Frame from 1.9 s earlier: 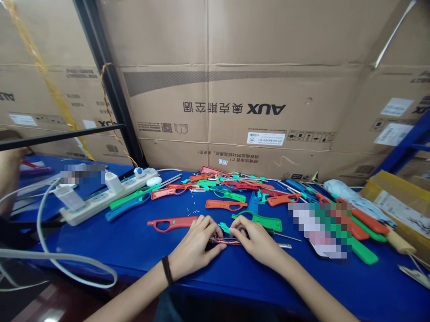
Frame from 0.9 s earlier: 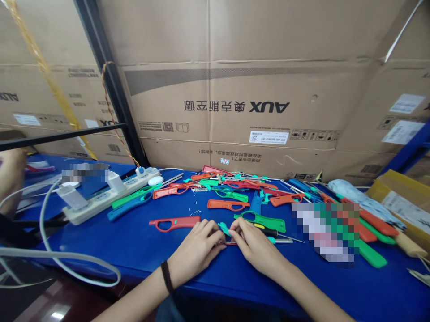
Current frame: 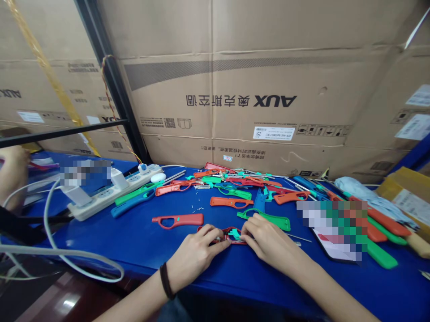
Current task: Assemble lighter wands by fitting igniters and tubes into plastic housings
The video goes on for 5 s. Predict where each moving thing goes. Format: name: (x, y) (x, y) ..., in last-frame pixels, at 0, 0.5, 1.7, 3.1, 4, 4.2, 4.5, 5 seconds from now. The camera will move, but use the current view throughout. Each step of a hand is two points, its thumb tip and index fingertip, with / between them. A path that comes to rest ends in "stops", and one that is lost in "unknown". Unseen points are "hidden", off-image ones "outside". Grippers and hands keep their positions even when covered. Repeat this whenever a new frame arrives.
red lighter body with metal tube: (235, 241) (233, 241) (230, 240) (229, 238) (227, 239) (226, 239) (226, 240) (229, 236)
left hand: (221, 247)/(233, 243) (222, 245)/(234, 245) (221, 245)/(234, 248) (221, 248)/(233, 245) (219, 250)/(228, 247) (220, 253)/(224, 253) (220, 253)/(224, 253) (219, 244)/(228, 241)
right hand: (242, 235)/(242, 242) (241, 235)/(241, 241) (239, 238)/(240, 241) (237, 238)/(236, 243) (244, 246)/(230, 241) (244, 250)/(229, 240) (238, 255)/(226, 245) (255, 250)/(243, 236)

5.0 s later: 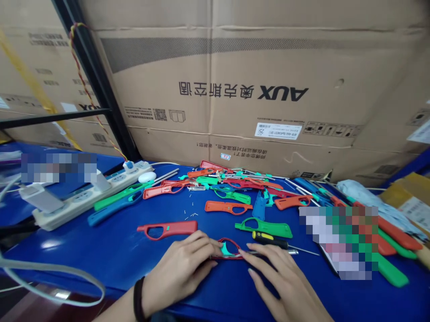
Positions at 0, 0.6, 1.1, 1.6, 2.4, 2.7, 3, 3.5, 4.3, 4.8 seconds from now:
red housing cover half: (170, 229) (170, 229) (170, 229) (170, 229) (170, 229) (170, 229) (164, 226) (175, 225) (129, 248) (140, 212)
left hand: (215, 262)/(225, 258) (214, 267)/(237, 252) (165, 245)/(172, 224) (231, 296)/(245, 254) (235, 301)/(250, 258) (192, 244)/(203, 219) (147, 241)/(145, 232) (150, 235)/(146, 236) (100, 257)/(98, 257) (106, 214)/(99, 191)
right hand: (256, 269)/(242, 251) (252, 273)/(238, 254) (265, 262)/(257, 251) (261, 254)/(247, 252) (257, 255)/(247, 257) (258, 254)/(245, 258) (264, 252)/(251, 251) (276, 260)/(261, 256) (134, 276)/(124, 256) (136, 202)/(145, 198)

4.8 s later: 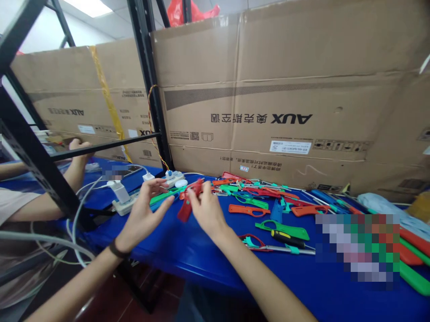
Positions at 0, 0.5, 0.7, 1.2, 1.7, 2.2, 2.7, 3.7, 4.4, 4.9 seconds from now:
red lighter body with metal tube: (249, 244) (249, 244) (249, 244) (250, 245) (247, 244) (247, 243) (248, 243) (247, 254) (250, 258) (256, 250)
red housing cover half: (189, 200) (255, 219) (251, 232) (249, 239) (246, 239) (247, 239) (247, 239) (245, 250) (250, 255) (255, 250)
teal plastic trigger: (248, 241) (248, 241) (248, 240) (249, 239) (250, 238) (250, 237) (251, 238) (253, 250) hidden hidden
left hand: (175, 197)/(170, 183) (245, 229)/(246, 213) (245, 242)/(243, 233) (243, 251)/(244, 233) (227, 246)/(232, 231) (227, 245)/(232, 231) (228, 244)/(232, 231) (228, 255)/(235, 243) (236, 263)/(235, 248) (242, 259)/(235, 254)
right hand: (189, 192)/(192, 191) (260, 208)/(259, 214) (273, 235)/(270, 232) (269, 244)/(270, 242) (268, 248)/(268, 244) (268, 247)/(266, 243) (267, 245)/(267, 243) (266, 258)/(254, 250) (266, 263)/(259, 253) (277, 254)/(268, 244)

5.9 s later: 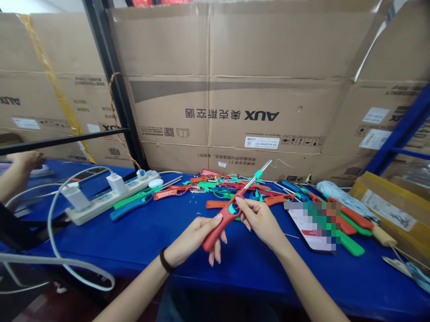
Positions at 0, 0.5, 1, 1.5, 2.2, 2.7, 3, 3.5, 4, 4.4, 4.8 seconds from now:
red lighter body with metal tube: (224, 219) (225, 204) (225, 214) (228, 202) (226, 207) (225, 205) (222, 207) (220, 207) (222, 207) (221, 211) (219, 212)
red housing cover half: (222, 221) (222, 207) (222, 215) (225, 201) (225, 210) (223, 207) (220, 209) (219, 209) (220, 208) (219, 213) (217, 214)
teal plastic trigger: (232, 209) (231, 211) (229, 213) hidden hidden hidden hidden hidden hidden hidden (223, 208)
left hand: (224, 214)/(227, 242) (233, 200)/(227, 214) (234, 217)/(226, 226) (224, 206)/(229, 198) (231, 212)/(231, 218) (231, 205)/(232, 218) (231, 205)/(231, 219) (230, 203)/(229, 217) (230, 203)/(231, 219) (228, 201)/(232, 219) (225, 199)/(231, 214)
right hand: (234, 198)/(240, 217) (236, 182)/(239, 200) (230, 196)/(241, 209) (229, 199)/(240, 202) (255, 179)/(248, 176) (240, 185)/(232, 184) (235, 188)/(228, 189) (230, 190)/(224, 192) (237, 187)/(230, 189) stops

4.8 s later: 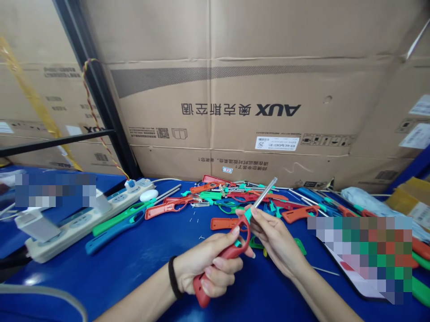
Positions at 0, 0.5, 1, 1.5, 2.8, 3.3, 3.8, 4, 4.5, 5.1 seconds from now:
red lighter body with metal tube: (232, 248) (231, 245) (241, 272) (244, 266) (242, 264) (246, 282) stops
red housing cover half: (229, 252) (227, 248) (238, 270) (239, 262) (238, 261) (240, 279) stops
teal plastic trigger: (238, 242) (235, 246) (238, 270) (248, 265) (249, 271) (253, 285) stops
left hand: (239, 229)/(251, 256) (233, 227)/(244, 257) (248, 288)/(248, 259) (217, 234)/(220, 232) (198, 232)/(198, 236) (203, 264)/(207, 268) (204, 266)/(210, 270) (204, 267)/(211, 271) (205, 267)/(211, 271) (212, 280)/(218, 270)
right hand: (251, 209)/(241, 209) (302, 190)/(282, 184) (335, 189)/(326, 185) (270, 215)/(267, 220) (262, 270)/(247, 254) (285, 253)/(275, 248) (295, 256)/(287, 250) (293, 254)/(287, 248) (288, 256)/(282, 249) (277, 255)/(270, 245)

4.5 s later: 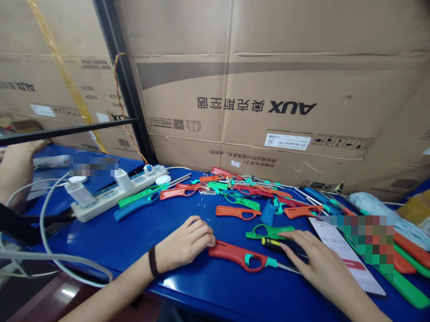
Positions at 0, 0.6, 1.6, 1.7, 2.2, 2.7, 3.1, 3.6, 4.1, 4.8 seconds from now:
red lighter body with metal tube: (242, 257) (243, 257) (258, 243) (258, 243) (258, 244) (258, 245) (258, 244) stops
red housing cover half: (238, 254) (239, 254) (255, 240) (255, 241) (254, 241) (255, 242) (254, 241) stops
teal plastic trigger: (248, 259) (248, 261) (268, 250) (268, 251) (268, 250) hidden hidden hidden hidden hidden
black and yellow screwdriver: (277, 245) (279, 240) (279, 202) (278, 202) (277, 201) (263, 204) stops
left hand: (209, 240)/(214, 245) (214, 251)/(220, 245) (237, 239)/(240, 233) (236, 239)/(240, 233) (237, 232)/(239, 234) (236, 231)/(237, 235) (237, 231)/(237, 235) (238, 230)/(239, 233) (237, 230)/(238, 234) (238, 245)/(242, 231)
right hand: (284, 244)/(279, 238) (274, 242)/(268, 233) (279, 199)/(289, 194) (277, 200)/(288, 195) (280, 197)/(286, 193) (268, 195)/(269, 196) (267, 195)/(267, 197) (267, 195)/(267, 197) (267, 196)/(267, 198) (269, 194)/(270, 196)

